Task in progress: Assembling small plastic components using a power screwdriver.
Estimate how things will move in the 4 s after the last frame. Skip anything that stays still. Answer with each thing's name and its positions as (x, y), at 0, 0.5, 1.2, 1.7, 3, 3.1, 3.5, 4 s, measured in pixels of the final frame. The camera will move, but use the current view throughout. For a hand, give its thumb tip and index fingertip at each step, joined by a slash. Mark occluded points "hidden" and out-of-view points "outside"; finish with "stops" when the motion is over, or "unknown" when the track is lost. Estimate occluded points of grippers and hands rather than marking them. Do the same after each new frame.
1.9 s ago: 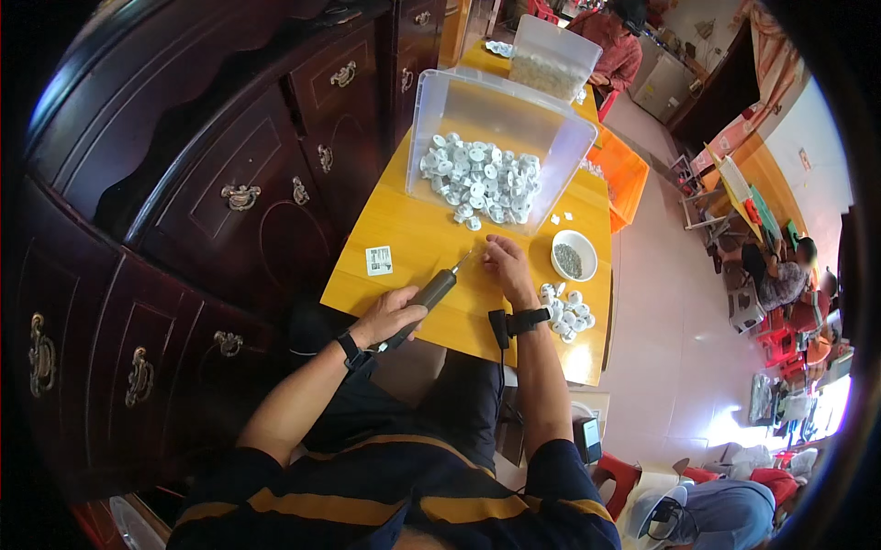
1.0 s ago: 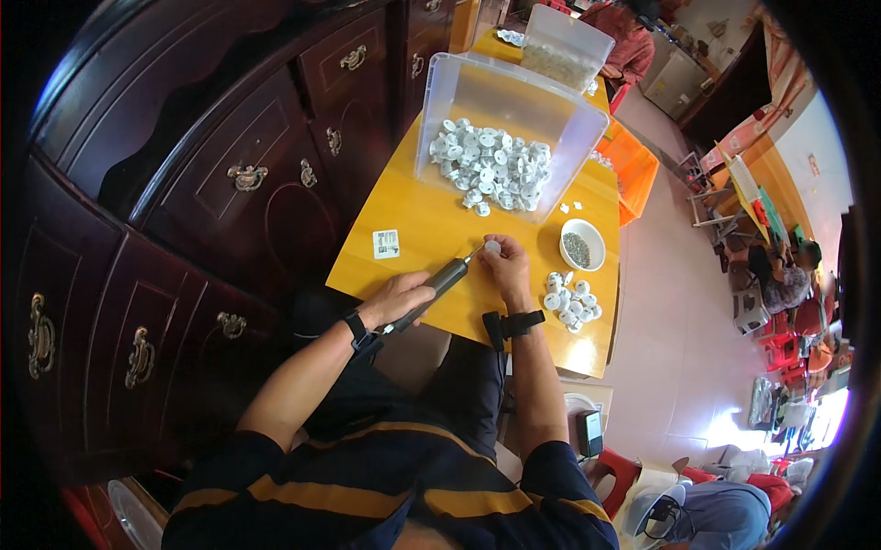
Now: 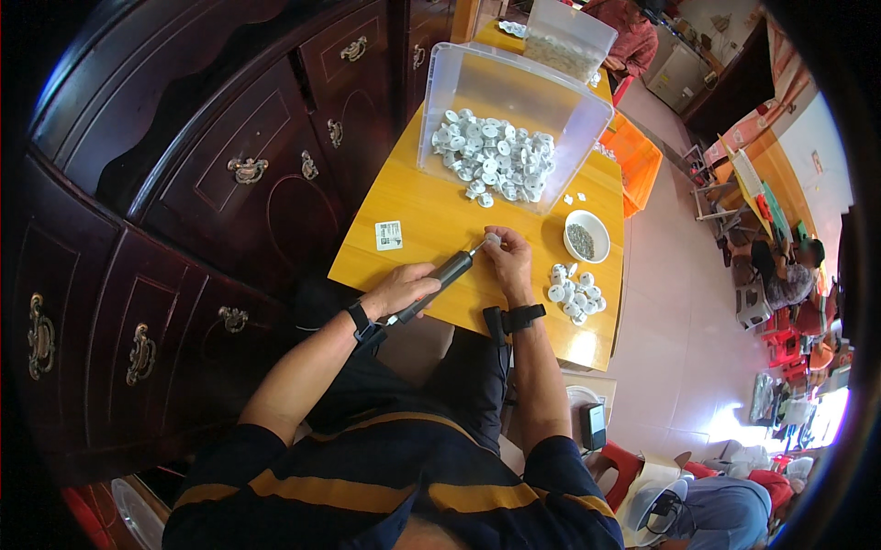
small round white plastic part: (493, 241) (491, 242) (491, 244) (490, 243) (491, 241) (496, 239) (519, 249) (548, 263)
right hand: (486, 241)/(487, 229) (484, 242)/(485, 231) (484, 242)/(484, 233) (483, 242)/(484, 233) (482, 240)/(483, 233) (488, 237)/(487, 230) (507, 242)/(504, 241) (565, 265)/(559, 265)

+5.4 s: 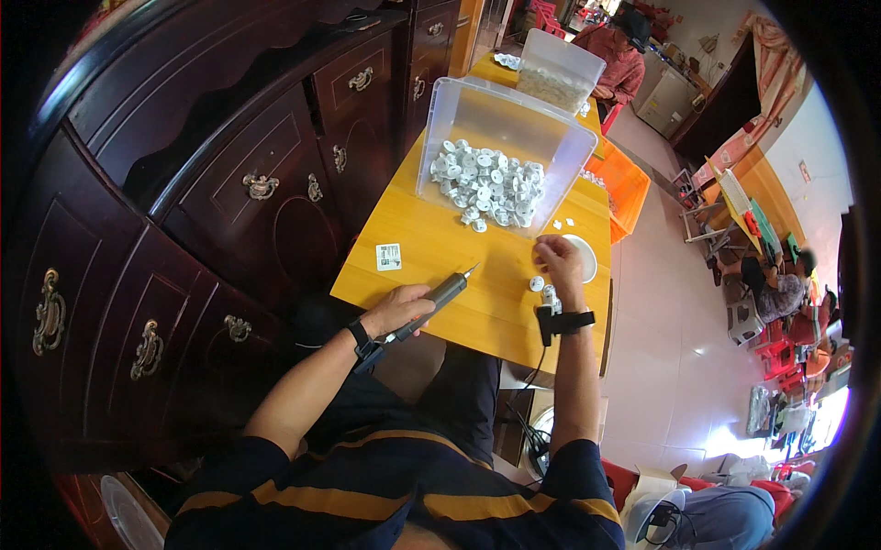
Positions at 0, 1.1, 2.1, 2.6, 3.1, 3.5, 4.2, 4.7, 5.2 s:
small round white plastic part: hidden hidden (481, 225) (493, 242) (481, 254) stops
right hand: (539, 245)/(537, 242) (485, 255)/(484, 251) (477, 231)/(483, 217) (490, 240)/(491, 234) (477, 251)/(477, 245) stops

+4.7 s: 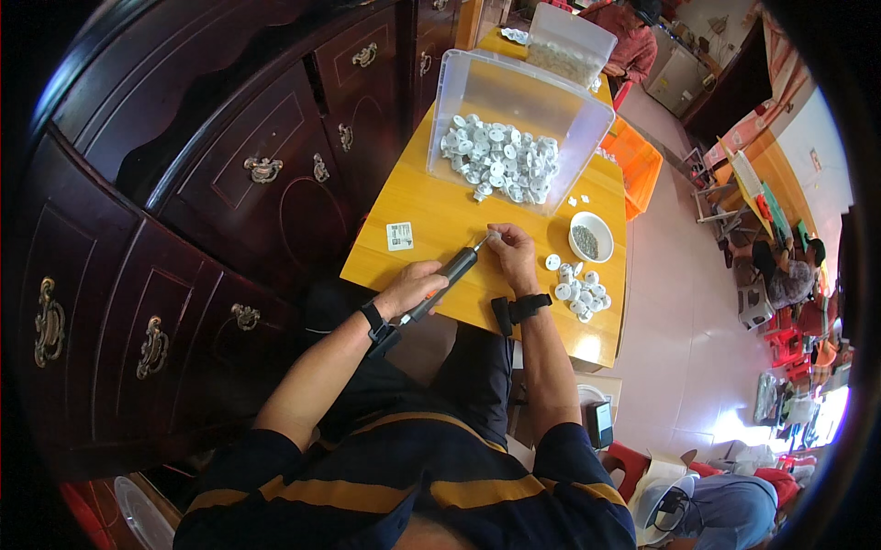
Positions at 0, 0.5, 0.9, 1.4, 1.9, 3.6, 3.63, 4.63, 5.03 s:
small round white plastic part: (493, 236) (493, 236) (491, 236) (492, 236) (491, 235) (517, 230) stops

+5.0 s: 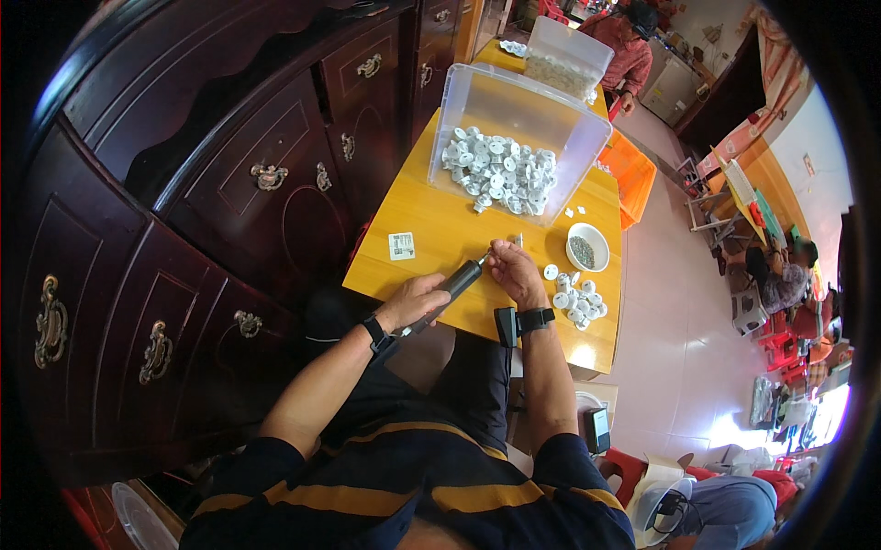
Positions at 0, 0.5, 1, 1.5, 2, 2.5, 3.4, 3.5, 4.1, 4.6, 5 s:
small round white plastic part: (516, 239) (516, 239) (516, 239) (518, 242) (518, 241) (508, 246) (498, 248) stops
right hand: (498, 243)/(494, 243) (497, 242)/(492, 243) (498, 243)/(491, 242) (523, 237)/(525, 233) (518, 246)/(516, 236) (497, 245)/(507, 243) (496, 250)/(497, 239) stops

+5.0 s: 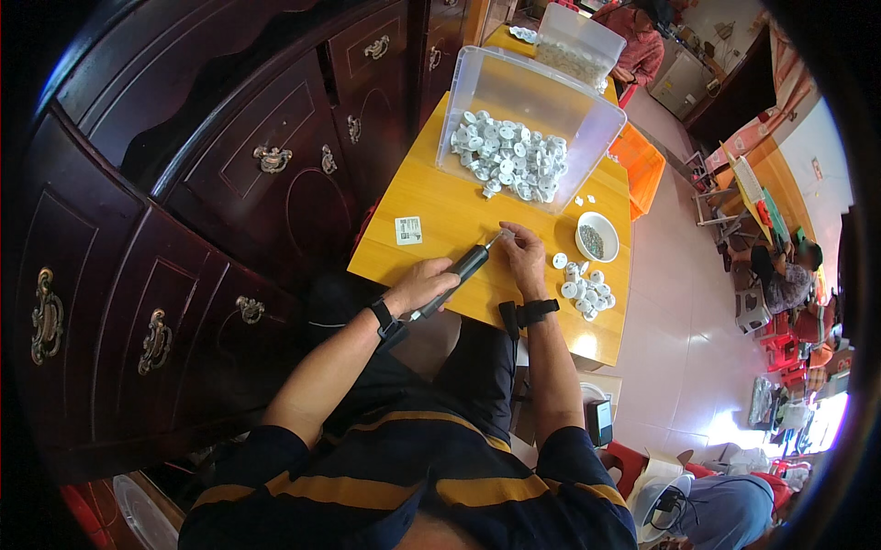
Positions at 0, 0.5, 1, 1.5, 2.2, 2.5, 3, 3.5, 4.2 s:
right hand: (502, 237)/(502, 225) (503, 241)/(503, 228) (501, 241)/(502, 228) (499, 241)/(502, 229) (497, 242)/(499, 231) (497, 241)/(498, 230) (508, 241)/(508, 235) (562, 271)/(564, 266) (556, 287)/(558, 269)

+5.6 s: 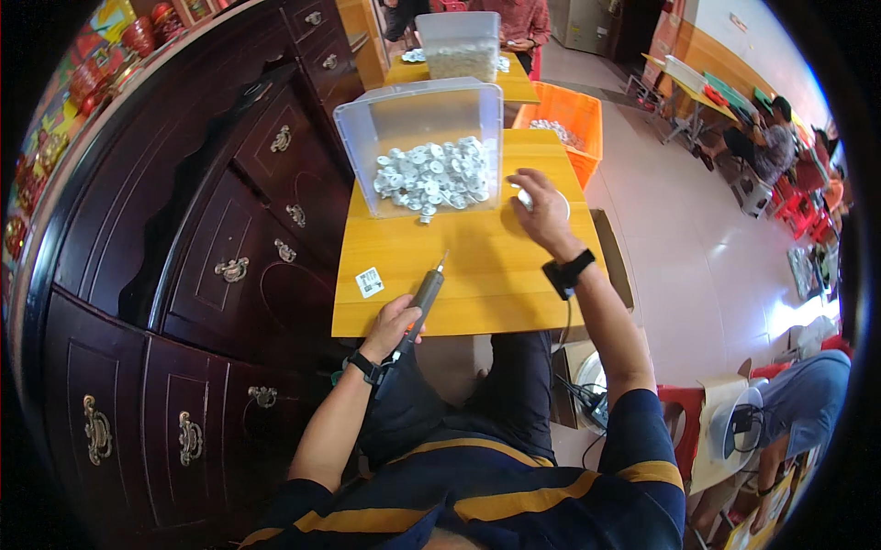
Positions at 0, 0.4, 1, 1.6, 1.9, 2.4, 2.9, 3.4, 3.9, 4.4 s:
dark grey power screwdriver: (418, 305) (426, 312) (425, 313) (424, 308) (392, 289) (402, 265) (385, 282) stops
handful of white plastic parts: hidden hidden (463, 205) (471, 235) (468, 233) (462, 241) stops
left hand: (419, 309)/(424, 310) (424, 318)/(428, 319) (423, 322)/(425, 323) (423, 313)/(425, 317) (395, 291)/(394, 300) (411, 267)/(399, 267) (386, 281)/(391, 282) stops
right hand: (516, 200)/(512, 180) (457, 170)/(458, 145) (449, 191)/(457, 178) (489, 233)/(494, 216) (493, 227)/(500, 210) (475, 234)/(482, 220) (512, 216)/(510, 206) (515, 208)/(511, 202) (520, 198)/(519, 174) (506, 231)/(502, 210)

